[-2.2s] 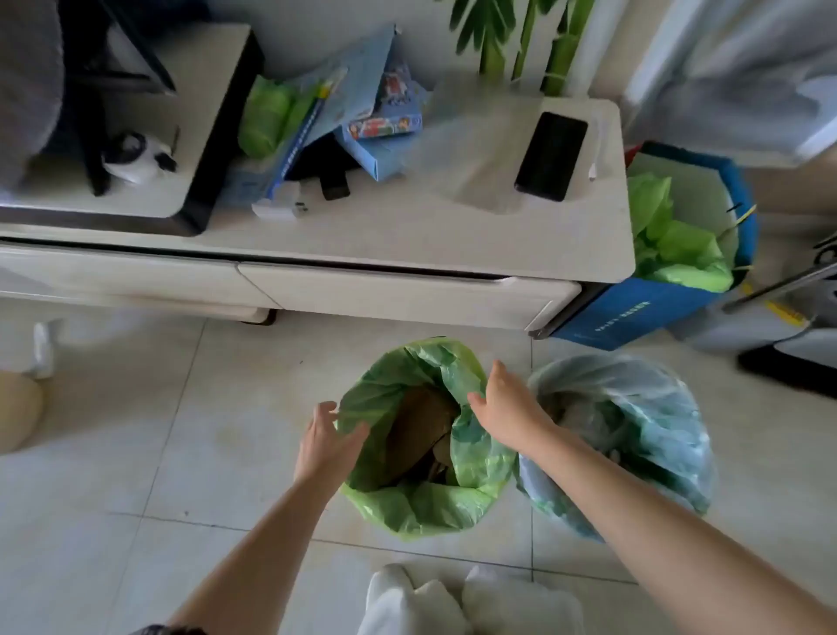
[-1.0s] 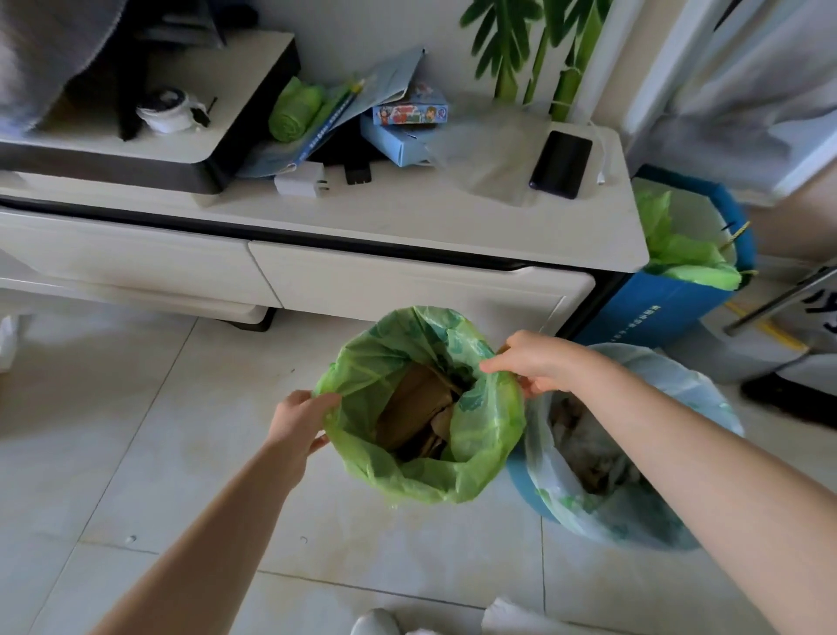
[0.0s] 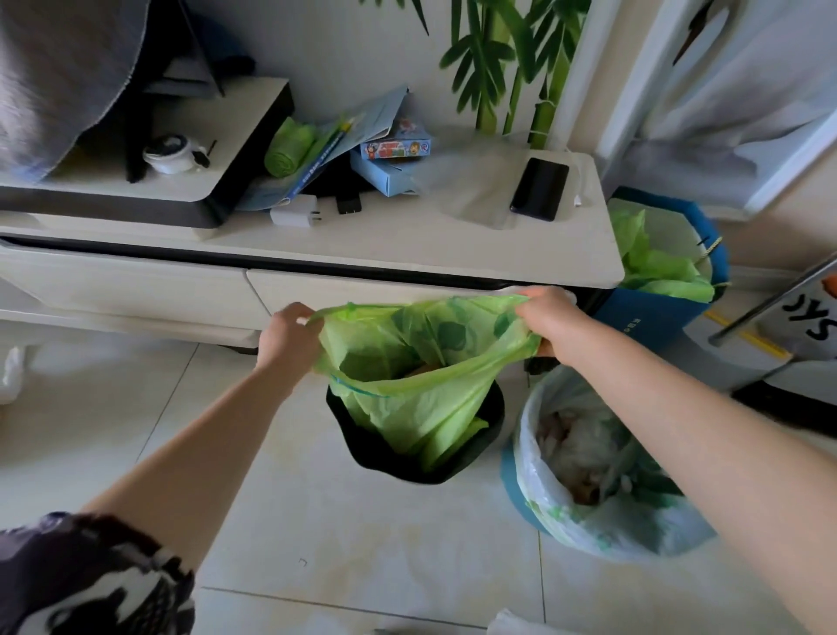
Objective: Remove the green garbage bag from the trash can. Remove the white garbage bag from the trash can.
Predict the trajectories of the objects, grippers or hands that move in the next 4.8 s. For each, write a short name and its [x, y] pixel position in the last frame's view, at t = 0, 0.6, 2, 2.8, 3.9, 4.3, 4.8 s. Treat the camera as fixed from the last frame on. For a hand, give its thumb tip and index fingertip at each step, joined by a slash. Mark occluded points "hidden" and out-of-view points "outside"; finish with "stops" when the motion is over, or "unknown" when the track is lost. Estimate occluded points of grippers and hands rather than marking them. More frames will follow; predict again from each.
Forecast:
green garbage bag: [421, 373] [420, 388] [269, 555] [399, 488] [442, 535] stops
left hand: [317, 319]/[319, 318] [272, 341]/[299, 327] [85, 444]/[79, 448] [263, 411]/[262, 413] [408, 447]/[400, 451] [544, 435]/[544, 455] [545, 463]/[527, 477]
right hand: [525, 315]/[503, 296] [556, 303]/[529, 301] [416, 403]/[410, 398] [546, 379]/[528, 369] [647, 430]/[631, 437] [748, 489]/[734, 497] [717, 488]/[692, 498]

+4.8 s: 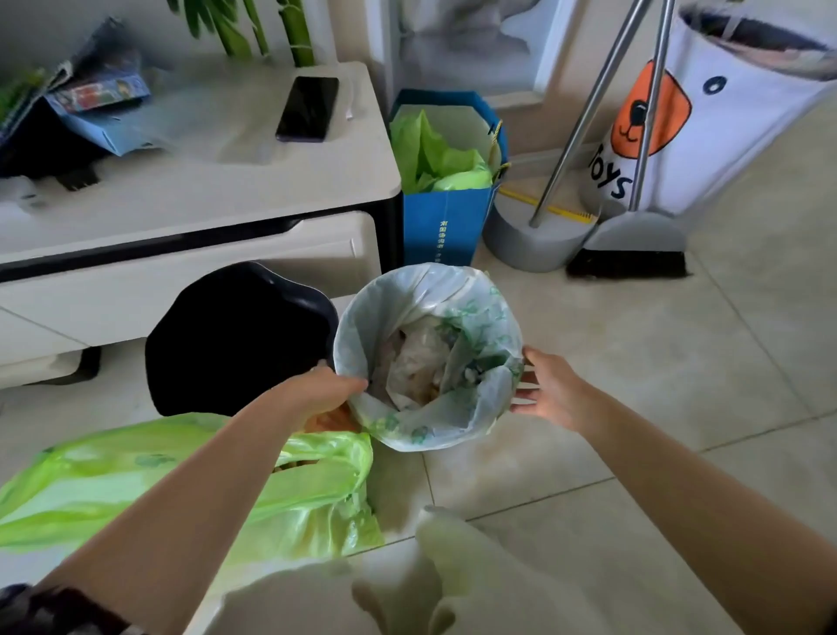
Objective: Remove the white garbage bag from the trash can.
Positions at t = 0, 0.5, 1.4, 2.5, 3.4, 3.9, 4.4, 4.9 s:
white garbage bag with green print: [428, 356] [433, 355] [417, 354] [427, 325] [589, 283] [726, 376] [551, 419] [549, 426]
left hand: [364, 385]/[353, 404] [374, 398]/[372, 404] [288, 346]/[276, 345] [269, 253]/[279, 251] outside [696, 124]/[752, 130] [490, 343]/[503, 352] [482, 411]/[466, 399]
right hand: [518, 352]/[502, 368] [521, 344]/[508, 359] [537, 350]/[526, 340] [609, 232]/[594, 212] outside outside [772, 402]/[737, 388] [713, 443]/[701, 432]

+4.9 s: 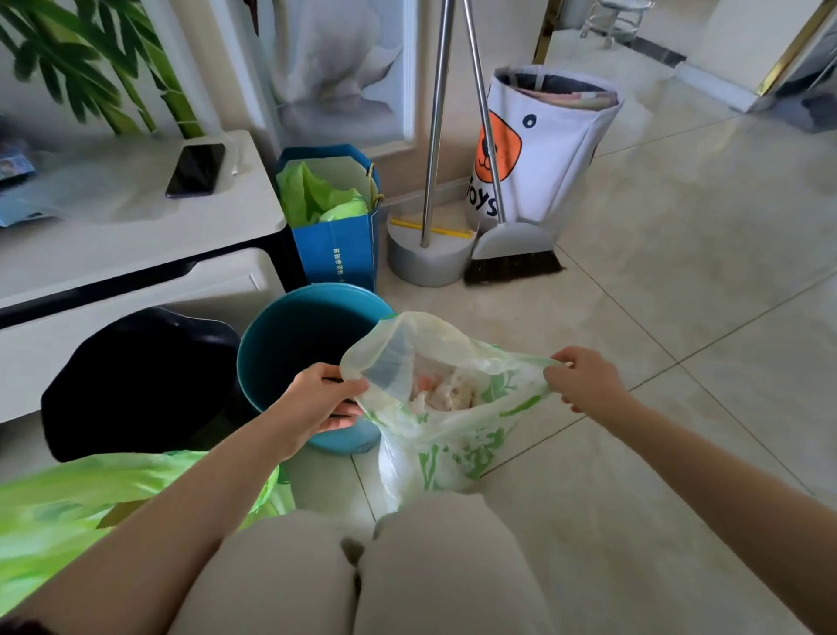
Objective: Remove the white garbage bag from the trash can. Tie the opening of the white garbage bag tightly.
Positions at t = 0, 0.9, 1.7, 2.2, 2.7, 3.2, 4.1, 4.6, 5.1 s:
white garbage bag with green print: [445, 399] [435, 402] [443, 404] [436, 405] [439, 404] [443, 410] [443, 408] [461, 422] [461, 463]
left hand: [368, 386]/[357, 382] [405, 426]/[412, 421] [388, 466]/[379, 490] [360, 322]/[358, 349] [423, 318]/[395, 327] [391, 329]/[387, 332] [378, 280]/[382, 287] [376, 251]/[384, 262] [362, 339]/[364, 359]
right hand: [553, 373]/[547, 369] [473, 350]/[486, 358] [504, 330]/[514, 348] [514, 393]/[527, 420] [495, 441]/[490, 446] [534, 394]/[524, 399] [539, 286]/[540, 282] [553, 239]/[554, 232] [531, 355]/[549, 373]

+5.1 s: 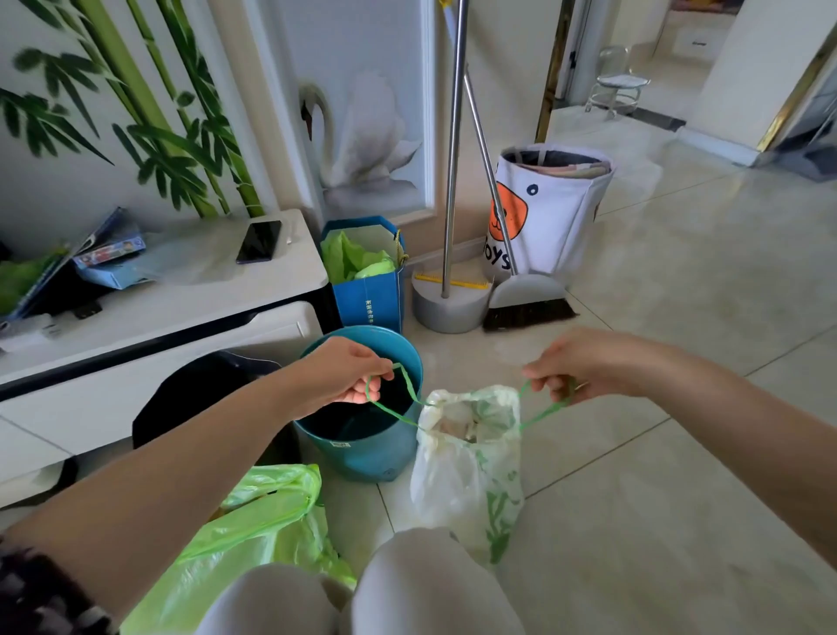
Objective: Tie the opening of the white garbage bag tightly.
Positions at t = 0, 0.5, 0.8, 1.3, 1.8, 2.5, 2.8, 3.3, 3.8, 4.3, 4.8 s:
white garbage bag with green print: [468, 465] [473, 453] [458, 458] [461, 464] [471, 475] [462, 480] [450, 477] [444, 484] [444, 474] [450, 472] [445, 479]
left hand: [390, 364]/[391, 381] [412, 301]/[419, 309] [420, 309]/[427, 318] [456, 317]/[469, 321] [507, 416]/[484, 379] [458, 419]/[445, 434] [440, 410]/[432, 433] [437, 414]/[438, 445] [425, 422]/[430, 415] [430, 406]/[432, 403] [435, 403]/[444, 407]
right hand: [523, 376]/[536, 390] [509, 281]/[518, 294] [501, 300]/[506, 316] [469, 339]/[452, 332] [465, 317]/[453, 338] [468, 316]/[456, 320] [483, 330]/[471, 314] [431, 408]/[432, 408] [446, 395]/[446, 399] [452, 399]/[454, 402] [450, 386]/[453, 399]

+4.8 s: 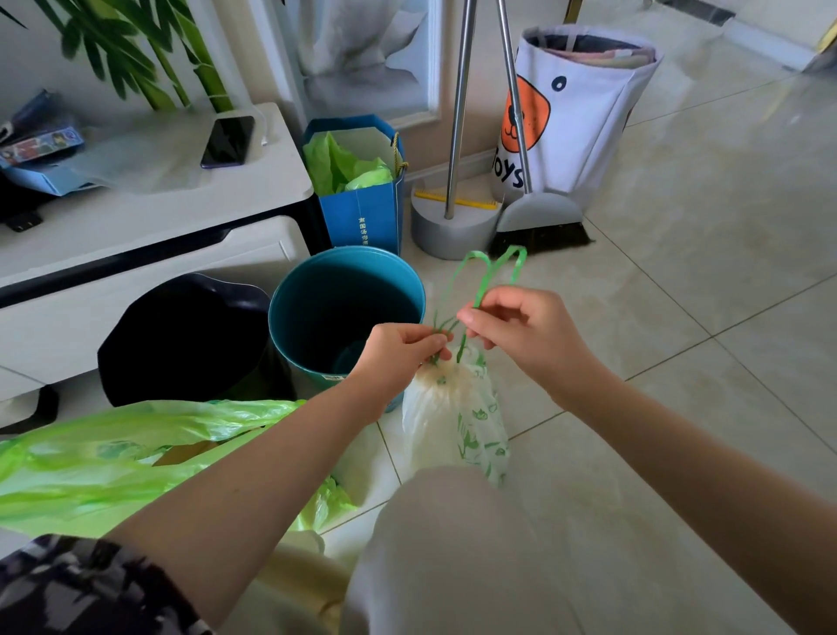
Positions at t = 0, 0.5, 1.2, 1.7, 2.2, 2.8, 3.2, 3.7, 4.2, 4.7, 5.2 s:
left hand: [442, 334]/[453, 339] [433, 347]/[437, 341] [433, 325]/[432, 323] [430, 313]/[452, 327] [439, 335]/[440, 322] [466, 332]/[470, 371] [434, 309]/[447, 327] [437, 340]/[447, 336] [420, 329]/[410, 321] [417, 332]/[406, 330] [420, 335]/[410, 337]
right hand: [464, 313]/[467, 330] [506, 301]/[504, 310] [511, 231]/[521, 259] [493, 237]/[504, 257] [462, 241]/[472, 253] [464, 252]/[472, 271] [474, 318]/[485, 344] [431, 340]/[423, 324] [429, 341]/[433, 348] [439, 304]/[424, 278] [420, 321]/[415, 324]

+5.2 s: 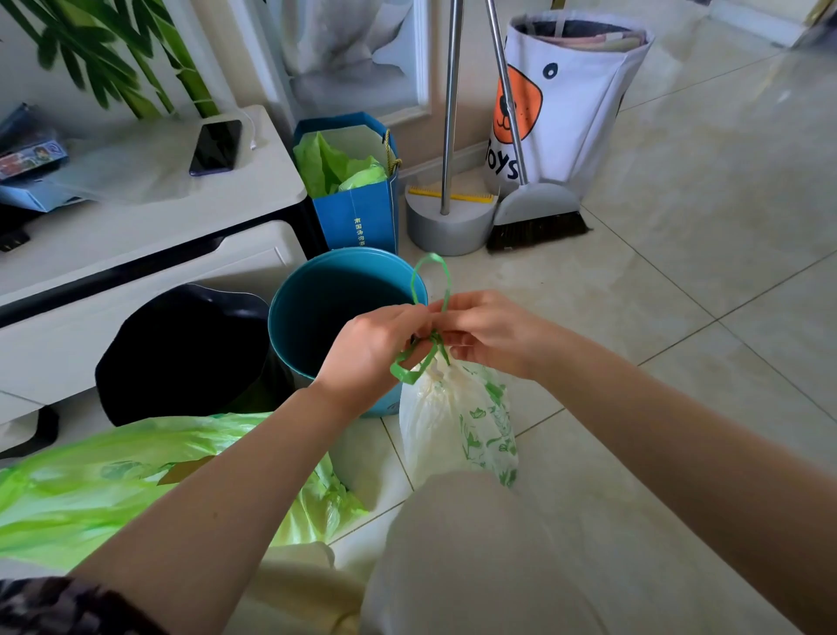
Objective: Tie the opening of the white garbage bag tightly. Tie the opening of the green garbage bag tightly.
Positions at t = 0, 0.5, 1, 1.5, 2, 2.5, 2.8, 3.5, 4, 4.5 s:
green garbage bag: [131, 478] [131, 478] [131, 478] [131, 478] [131, 478] [25, 583] [48, 557] outside outside [37, 551]
white garbage bag with green print: [456, 422] [458, 412] [459, 417] [448, 414] [432, 445] stops
left hand: [427, 337]/[416, 340] [432, 337]/[425, 341] [414, 406]/[410, 413] [327, 370]/[330, 378] [130, 467]/[132, 468] outside [11, 486]/outside outside [70, 552]/[40, 585] [151, 549]/[157, 553]
right hand: [425, 323]/[420, 326] [444, 321]/[453, 308] [474, 336]/[483, 325] [486, 319]/[498, 339] [317, 371]/[323, 382] [300, 434]/[320, 428] [279, 398]/[290, 403] [300, 346]/[296, 359] [210, 393]/[210, 368] [167, 424]/[191, 413]

